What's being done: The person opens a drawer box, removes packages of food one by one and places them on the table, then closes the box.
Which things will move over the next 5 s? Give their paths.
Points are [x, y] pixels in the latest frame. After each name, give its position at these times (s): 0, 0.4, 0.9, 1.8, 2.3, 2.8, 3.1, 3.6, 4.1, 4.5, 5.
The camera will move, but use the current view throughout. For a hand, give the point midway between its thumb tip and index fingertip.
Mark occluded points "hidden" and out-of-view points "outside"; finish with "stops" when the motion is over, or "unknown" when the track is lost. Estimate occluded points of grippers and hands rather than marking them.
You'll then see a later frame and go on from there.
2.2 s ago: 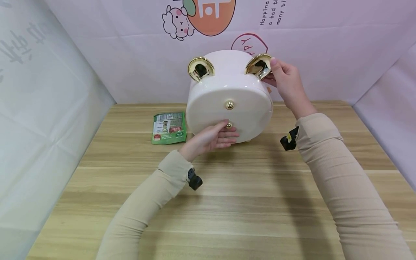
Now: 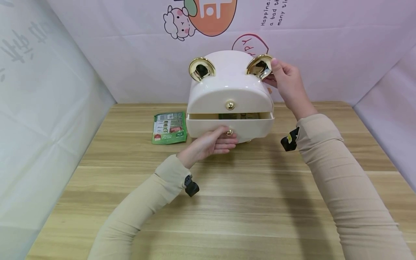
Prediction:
cream drawer with gold knob: [230, 128] [231, 128] [230, 130] [231, 133] [231, 134] [231, 137] [231, 137] [231, 138] [231, 140] stops
left hand: [237, 131] [237, 133] [237, 138] [238, 144] [238, 148] [237, 153] [237, 154] [237, 156] [237, 159] [238, 161] [238, 163]

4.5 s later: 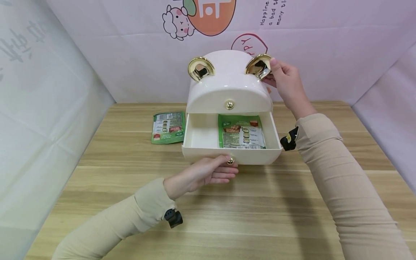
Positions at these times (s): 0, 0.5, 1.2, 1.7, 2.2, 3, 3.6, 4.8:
left hand: [238, 161] [238, 163] [237, 166] [238, 167] [244, 183] [244, 132] [233, 119] [226, 129]

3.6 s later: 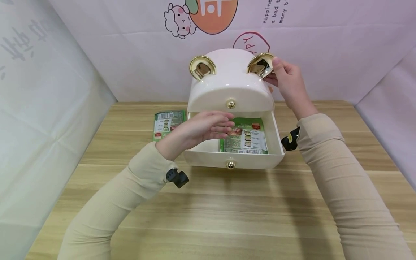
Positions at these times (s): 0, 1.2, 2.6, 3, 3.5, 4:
left hand: [234, 118] [227, 128] [228, 132] stops

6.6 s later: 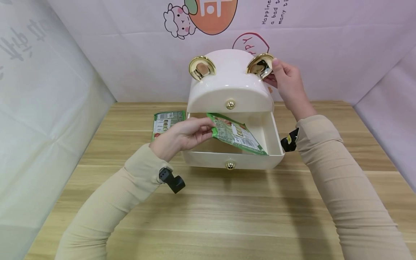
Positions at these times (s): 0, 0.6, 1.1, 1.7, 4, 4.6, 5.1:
green food packet: [235, 134] [236, 138] [230, 138] [221, 125] [135, 120] [137, 124] [136, 127]
left hand: [220, 125] [222, 123] [221, 120] [216, 111] [132, 114] [130, 115] [126, 118]

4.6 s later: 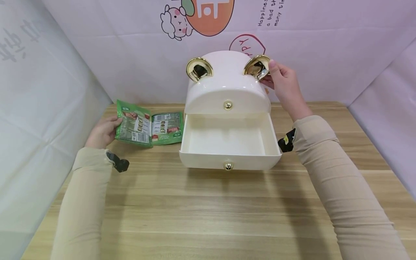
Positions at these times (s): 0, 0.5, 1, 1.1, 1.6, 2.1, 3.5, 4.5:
green food packet: [134, 125] [133, 128] [131, 129] [131, 130] [131, 133] stops
left hand: [127, 116] [123, 120] [119, 125] [119, 126] [114, 130] [113, 130] [141, 98] [191, 99]

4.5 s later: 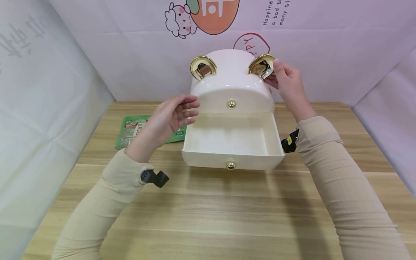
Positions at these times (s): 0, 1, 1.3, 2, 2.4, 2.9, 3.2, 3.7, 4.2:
left hand: [194, 97] [235, 143] [239, 159] [236, 174] [238, 169] [238, 167] [239, 166] [237, 159] [238, 149]

